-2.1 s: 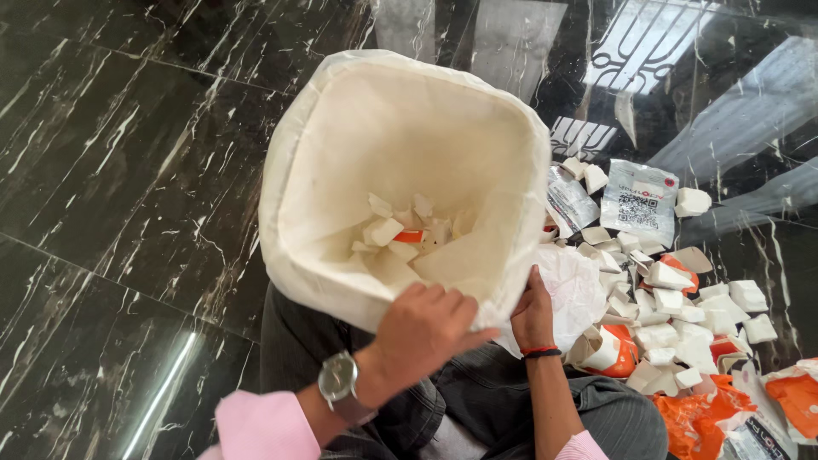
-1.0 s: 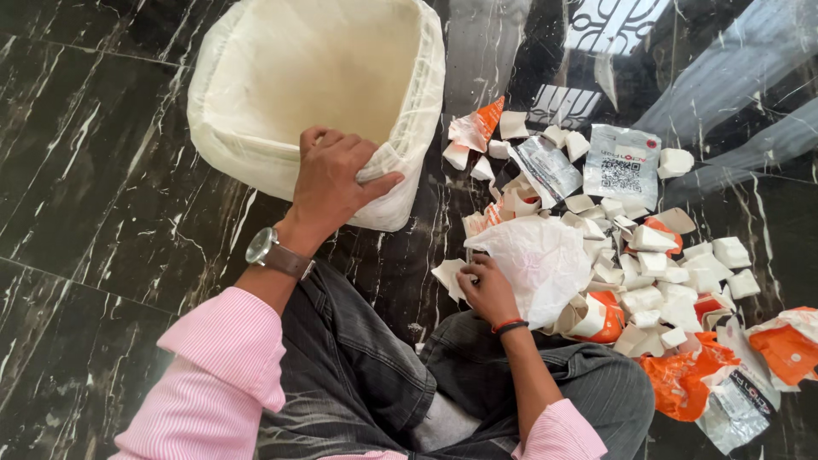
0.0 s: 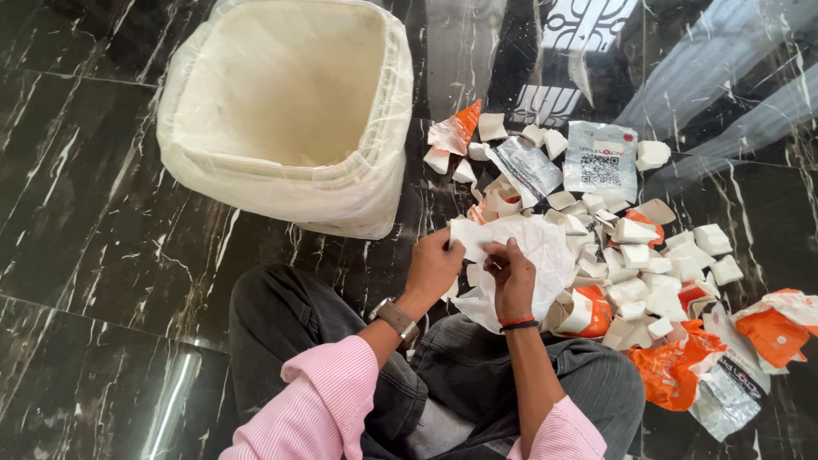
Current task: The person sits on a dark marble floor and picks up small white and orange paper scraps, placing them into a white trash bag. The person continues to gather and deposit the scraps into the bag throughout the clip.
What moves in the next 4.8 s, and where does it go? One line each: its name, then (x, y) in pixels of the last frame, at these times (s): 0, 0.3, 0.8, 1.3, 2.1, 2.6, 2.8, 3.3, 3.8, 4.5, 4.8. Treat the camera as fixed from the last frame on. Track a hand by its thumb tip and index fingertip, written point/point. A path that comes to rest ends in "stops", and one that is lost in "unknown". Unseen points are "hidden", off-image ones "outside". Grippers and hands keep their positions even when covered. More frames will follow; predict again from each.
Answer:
white paper scrap: (470, 238) (469, 248) (469, 259) (465, 244) hidden hidden hidden hidden hidden hidden hidden
small white paper scrap: (450, 291) (450, 291) (450, 291) (450, 291) (450, 291) (450, 291) (443, 286) (460, 255) (462, 249) (432, 209) (361, 123)
left hand: (463, 241)/(460, 237) (456, 248)/(463, 225) (467, 271)/(461, 229) (468, 254)/(458, 238) (362, 129)/(340, 109) (360, 126)/(345, 155) (358, 127)/(345, 157) (364, 135)/(357, 127) (463, 280)/(454, 237) (444, 222)/(443, 207) (388, 134)/(380, 120)
right hand: (515, 243)/(489, 249) (498, 247)/(475, 246) (475, 257)/(471, 246) (497, 248)/(481, 241) (464, 263)/(461, 261) (445, 300)/(457, 269) (451, 294)/(457, 279) (465, 258)/(464, 257) (464, 253)/(464, 252) (480, 253)/(470, 242) (478, 253)/(468, 245)

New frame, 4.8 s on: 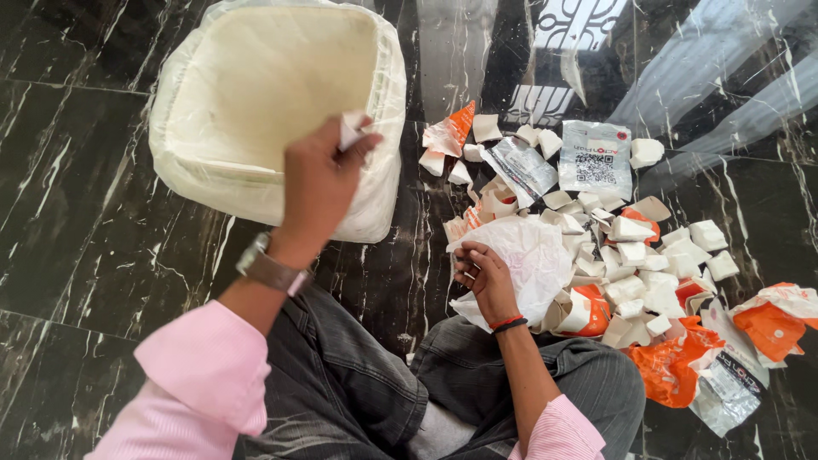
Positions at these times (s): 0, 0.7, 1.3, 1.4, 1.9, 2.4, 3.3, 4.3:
thin white plastic bag: (524, 264) (508, 256) (504, 256) (511, 255) (487, 240) (438, 221) (479, 252) (335, 171)
left hand: (380, 138)/(371, 124) (354, 124)/(347, 131) (352, 128)/(342, 116) (371, 176)/(361, 146) (505, 283)/(463, 212) (428, 209)/(427, 199) (448, 262)/(429, 243) (366, 116)/(315, 73)
right hand: (476, 254)/(466, 246) (488, 253)/(516, 232) (553, 247)/(559, 240) (562, 250)/(563, 244) (515, 246)/(508, 241) (483, 245)/(466, 242) (492, 248)/(488, 230) (457, 262)/(446, 252)

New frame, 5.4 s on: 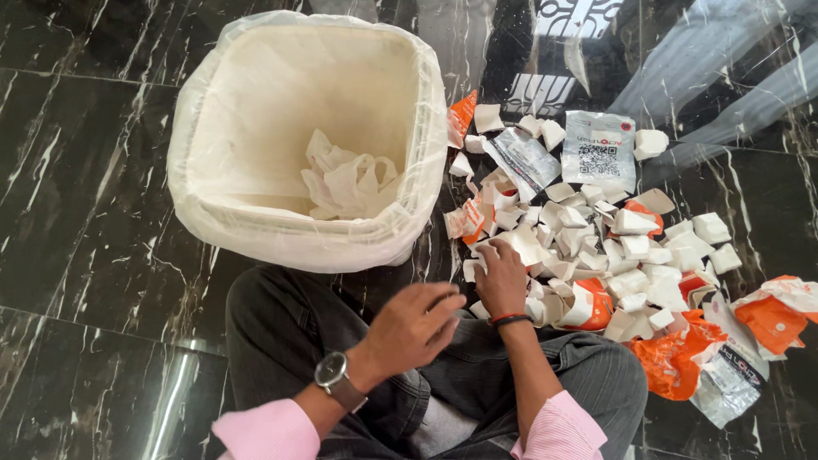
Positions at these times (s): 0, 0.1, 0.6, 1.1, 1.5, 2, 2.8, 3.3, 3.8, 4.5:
small white scrap with a blue dot: hidden hidden (478, 243) (493, 242) (372, 130) hidden hidden hidden hidden hidden
white and orange carton piece: (521, 245) (521, 245) (521, 245) (521, 245) (521, 245) (521, 245) (510, 241) (522, 222) (510, 225) (528, 221)
left hand: (457, 321)/(462, 298) (455, 336)/(460, 314) (463, 272)/(451, 245) (492, 249)/(496, 229) (371, 147)/(371, 121) (385, 159)/(371, 130) (376, 146)/(364, 133) (529, 245)/(502, 196) (491, 219)/(501, 208) (515, 227)/(504, 205)
right hand: (476, 267)/(479, 254) (477, 273)/(478, 263) (492, 242)/(485, 234) (511, 234)/(498, 230) (498, 238)/(490, 240) (524, 226)/(527, 223) (526, 229)/(535, 224) (533, 223)/(532, 218) (526, 229)/(518, 210) (522, 227)/(519, 210)

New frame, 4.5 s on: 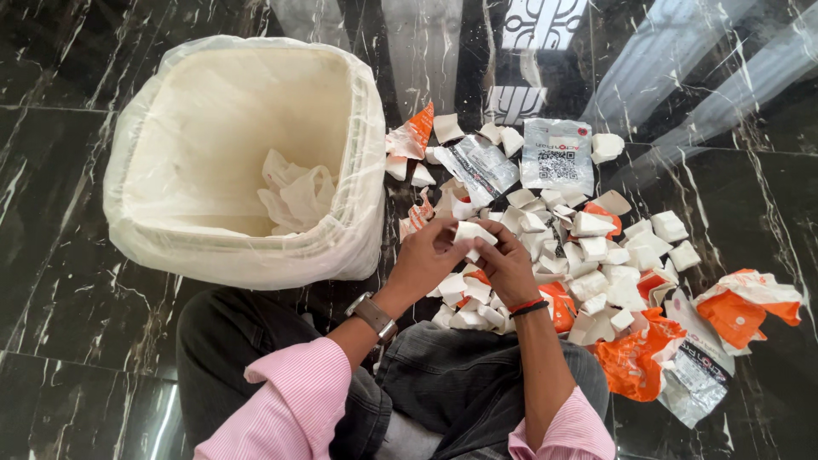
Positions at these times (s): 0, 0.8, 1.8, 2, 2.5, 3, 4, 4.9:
white and orange carton piece: (473, 236) hidden (271, 172) stops
folded white carton scrap: hidden (476, 266) (489, 232) (473, 243) (465, 242) (317, 136) (263, 196) (263, 196)
small white paper scrap: hidden hidden hidden hidden hidden hidden (472, 233) (461, 250)
left hand: (465, 242)/(455, 220) (322, 167)/(278, 113) (449, 295)/(456, 272) (445, 285)/(458, 238) (451, 252)/(448, 230) (313, 153)/(293, 128) (452, 275)/(451, 245) (455, 252)/(454, 240)
right hand: (478, 240)/(475, 223) (467, 265)/(472, 255) (480, 236)/(470, 237) (470, 251)/(460, 258) (479, 250)/(464, 242) (466, 252)/(470, 250) (493, 239)/(489, 231) (474, 249)/(468, 247)

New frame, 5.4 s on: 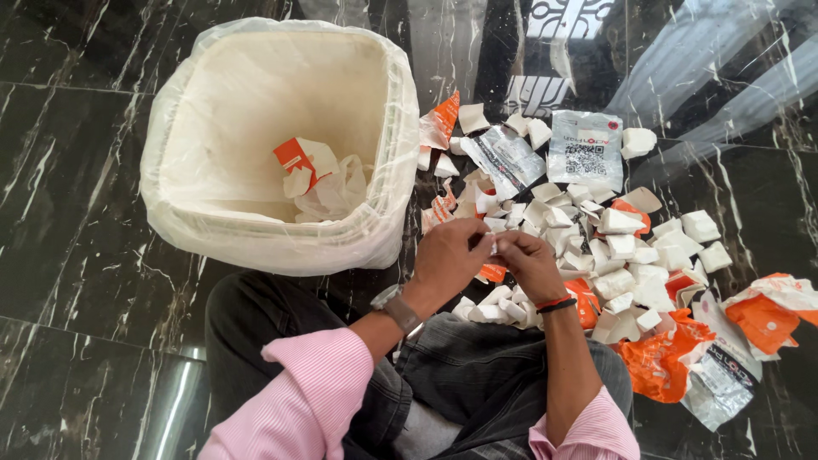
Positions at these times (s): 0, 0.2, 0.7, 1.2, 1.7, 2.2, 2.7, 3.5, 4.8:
small white paper scrap: (492, 244) (505, 229) (436, 198) (373, 169) (314, 143) (314, 143) (314, 143) hidden hidden
orange carton scrap: (492, 272) (492, 272) (485, 259) (482, 229) (491, 232) (477, 244) (440, 229) hidden (305, 148)
white carton scrap: hidden hidden hidden hidden hidden hidden hidden (507, 261) (474, 146)
left hand: (496, 235)/(489, 231) (490, 235)/(490, 222) (356, 154)/(342, 122) (353, 146)/(347, 144) (471, 262)/(471, 235) (495, 253)/(480, 227) (479, 226)/(455, 200) (355, 132)/(326, 108) (464, 170)/(451, 145)
right hand: (505, 242)/(492, 239) (508, 234)/(502, 233) (495, 263)/(502, 229) (508, 236)/(521, 237) (506, 234)/(503, 221) (513, 233)/(493, 230) (516, 233)/(512, 227) (502, 271)/(509, 246) (497, 288)/(504, 275)

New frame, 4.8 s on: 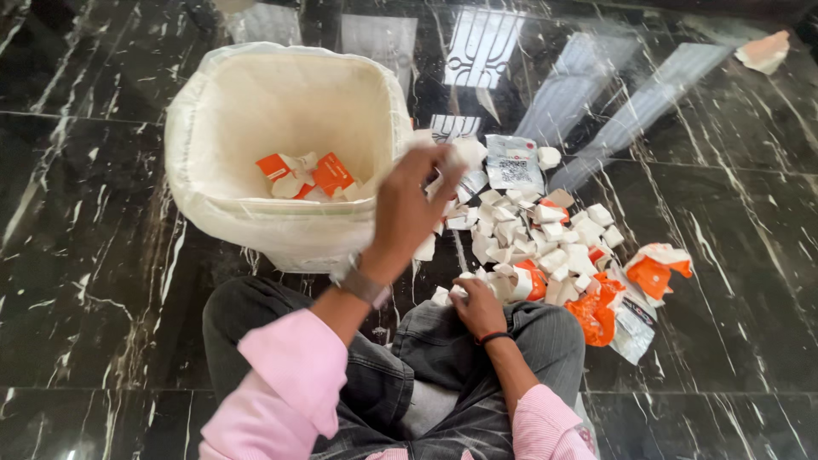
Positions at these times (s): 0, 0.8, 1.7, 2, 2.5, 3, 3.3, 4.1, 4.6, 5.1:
white carton scrap: (463, 286) (465, 247) (355, 91) (345, 106) hidden hidden hidden hidden hidden hidden
long white carton scrap: hidden (459, 289) (459, 289) (459, 287) (458, 261) (491, 53) (415, 36) (342, 83) (286, 159) (286, 159)
small white carton corner: (441, 296) (441, 296) (441, 296) (441, 296) (441, 296) (441, 296) (441, 296) (441, 296) (426, 288) (439, 273)
left hand: (460, 170)/(446, 155) (377, 120)/(366, 110) (369, 92)/(340, 79) (357, 113)/(327, 92) (362, 109)/(350, 101) (396, 113)/(378, 114) (385, 103)/(361, 62) (352, 89)/(334, 79) (356, 120)/(331, 88) (366, 122)/(346, 98)
right hand: (453, 294)/(456, 282) (478, 232)/(479, 238) (456, 156)/(460, 166) (475, 267)/(475, 254) (466, 264)/(470, 258) (494, 59)/(504, 68) (421, 41)/(428, 46) (439, 198)/(439, 205) (416, 296)/(436, 271) (436, 281)/(449, 269)

